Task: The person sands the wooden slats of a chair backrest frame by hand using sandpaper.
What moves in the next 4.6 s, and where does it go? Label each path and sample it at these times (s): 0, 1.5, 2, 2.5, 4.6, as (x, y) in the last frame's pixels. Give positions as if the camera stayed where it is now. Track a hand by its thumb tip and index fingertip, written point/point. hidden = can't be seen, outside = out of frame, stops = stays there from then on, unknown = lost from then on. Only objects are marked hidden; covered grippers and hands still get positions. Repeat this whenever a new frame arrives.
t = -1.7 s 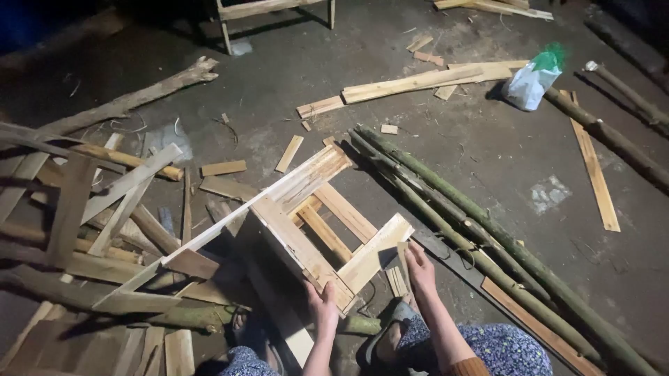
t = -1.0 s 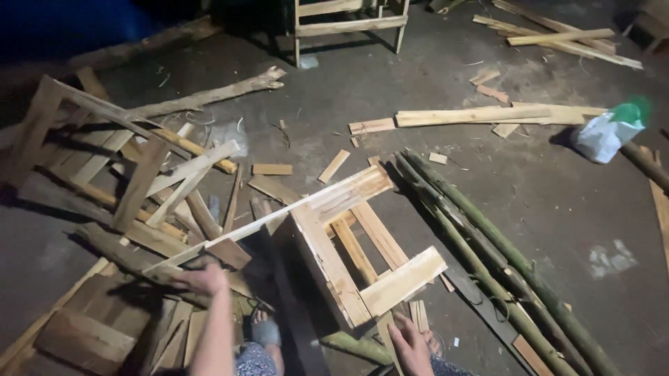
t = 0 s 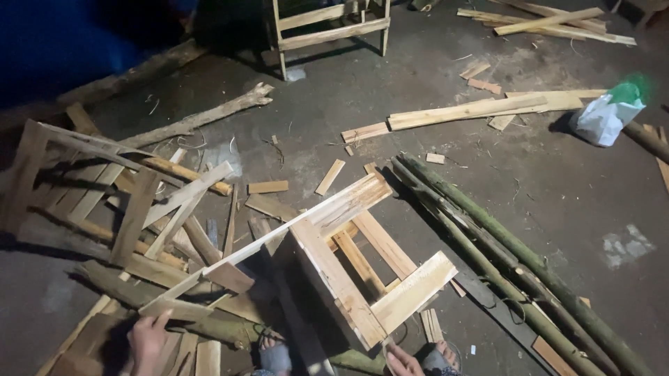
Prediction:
small wooden chair: (308, 269) (353, 255) (361, 260) (353, 256) (344, 256)
strip of sandpaper: (387, 355) hidden hidden (435, 318) hidden
left hand: (167, 314)/(160, 318) (220, 196)/(212, 202) (282, 155)/(269, 157) (312, 136)/(309, 126) (277, 259)/(279, 274)

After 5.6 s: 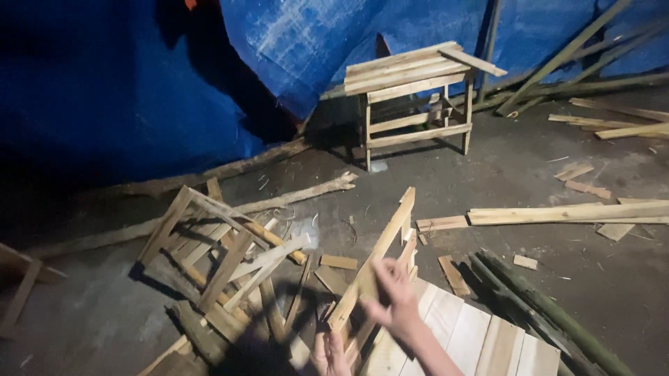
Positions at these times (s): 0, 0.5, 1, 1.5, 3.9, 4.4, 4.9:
small wooden chair: (418, 319) (418, 323) (426, 330) (427, 325) hidden hidden (417, 325)
strip of sandpaper: (369, 282) (366, 300) (359, 328) (369, 290) (365, 286) (380, 261) (371, 277)
left hand: (335, 337)/(329, 323) (333, 349)/(321, 345) (340, 361)/(331, 353) (338, 359)/(335, 344) unknown
right hand: (359, 304)/(368, 263) (357, 314)/(365, 275) (354, 330)/(361, 288) (362, 309)/(372, 268) (362, 303)/(367, 264) (372, 271)/(385, 235) (364, 289)/(375, 253)

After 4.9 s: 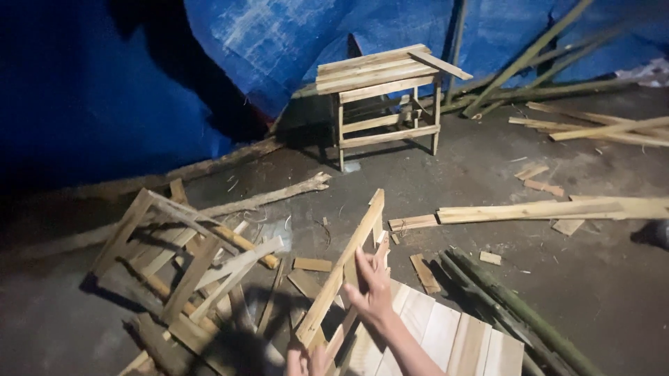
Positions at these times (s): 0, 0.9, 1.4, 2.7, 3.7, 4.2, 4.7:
small wooden chair: (397, 319) (386, 330) (378, 337) (391, 330) (396, 326) (400, 318) (400, 313)
strip of sandpaper: (352, 272) (361, 267) (365, 237) (372, 231) (380, 239) (388, 251) (387, 255)
left hand: (319, 346)/(309, 322) (332, 332)/(335, 320) (327, 327)/(330, 315) stops
right hand: (345, 285)/(356, 247) (357, 275)/(362, 244) (362, 243)/(369, 219) (369, 239)/(378, 219) (381, 241)/(386, 229) (389, 253)/(390, 246) (386, 261)/(389, 251)

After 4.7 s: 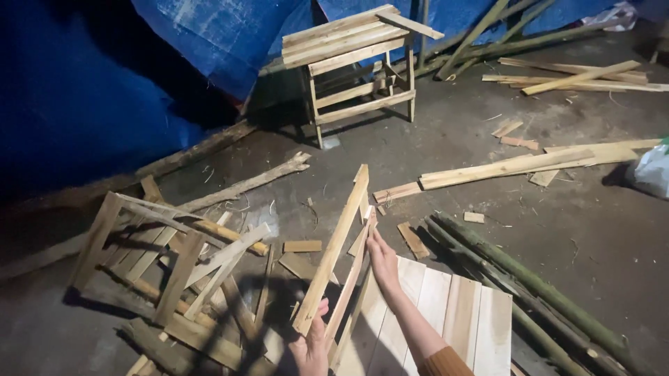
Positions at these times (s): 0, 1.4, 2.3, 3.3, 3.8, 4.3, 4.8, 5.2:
small wooden chair: (389, 292) (392, 293) (395, 293) (403, 310) (402, 316) stops
strip of sandpaper: (371, 235) (360, 276) (359, 293) (348, 334) (341, 354) (339, 363) (341, 364) (349, 356)
left hand: (317, 321)/(318, 304) (335, 344)/(321, 360) (336, 344)/(323, 364) (335, 358)/(327, 359) (326, 362)/(326, 361) (325, 372)/(324, 365) stops
right hand: (371, 242)/(374, 231) (356, 282)/(365, 264) (354, 294)/(362, 273) (342, 337)/(353, 306) (333, 362)/(346, 328) outside/(344, 337) outside/(346, 341) (343, 367)/(360, 326)

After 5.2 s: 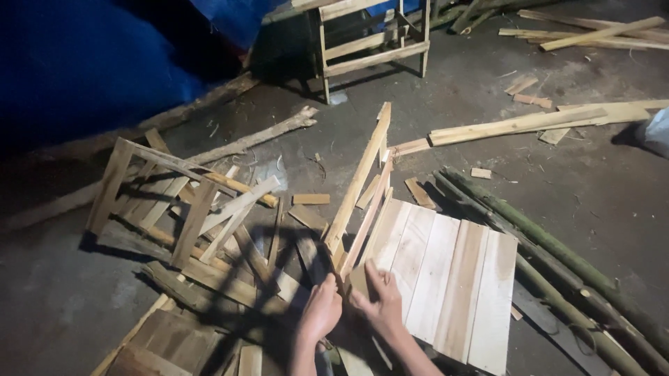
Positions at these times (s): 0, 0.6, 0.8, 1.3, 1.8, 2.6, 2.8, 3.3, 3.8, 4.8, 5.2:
strip of sandpaper: (358, 284) (352, 281) (357, 267) (354, 289) (353, 291) (361, 281) (359, 282) (365, 270) (371, 259) (380, 241) (385, 237)
left hand: (332, 295)/(336, 291) (333, 297)/(336, 286) (331, 297)/(336, 287) (337, 294)/(337, 281) (338, 291)/(335, 288) (341, 290)/(336, 292) (342, 289)/(337, 292) (347, 289)/(336, 291) stops
right hand: (351, 293)/(368, 259) (347, 295)/(357, 259) (352, 278)/(364, 245) (361, 290)/(358, 285) (360, 295)/(359, 286) (368, 275)/(366, 269) (365, 278)/(364, 273) (373, 262)/(369, 258) (375, 247)/(375, 247) (385, 229)/(384, 229) (388, 224)/(387, 226)

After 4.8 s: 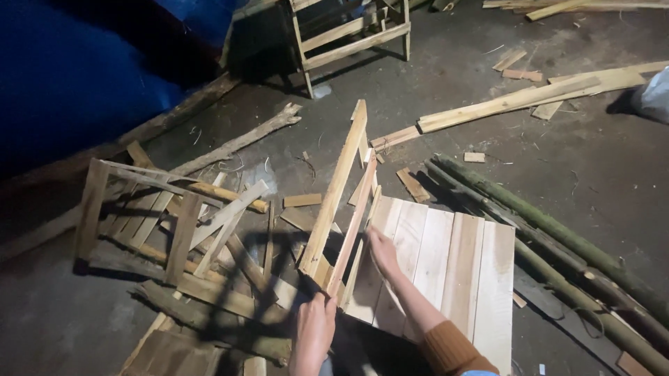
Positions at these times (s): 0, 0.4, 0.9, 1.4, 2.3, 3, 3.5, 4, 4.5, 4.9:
small wooden chair: (395, 256) (396, 257) (394, 257) (387, 258) (411, 260) (414, 262) (399, 259) (398, 267) (389, 270) (387, 271)
strip of sandpaper: (367, 242) (372, 238) (374, 229) (370, 237) (411, 282) (407, 253) (416, 245) (441, 250) (423, 241) (454, 239)
left hand: (333, 301)/(327, 310) (335, 301)/(328, 312) (335, 303)/(326, 312) (333, 304)/(327, 312) (424, 350)/(411, 324) (431, 335)/(428, 330) (421, 348)/(421, 332) (426, 352)/(426, 348) (430, 359)/(432, 343) (427, 357)/(431, 342)
right hand: (370, 231)/(370, 229) (374, 225)/(373, 225) (373, 213)/(372, 216) (368, 222)/(374, 222) (387, 267)/(391, 258) (380, 238)/(384, 225) (394, 230)/(403, 218) (420, 236)/(427, 217) (415, 247)/(421, 229) (445, 245)/(455, 223)

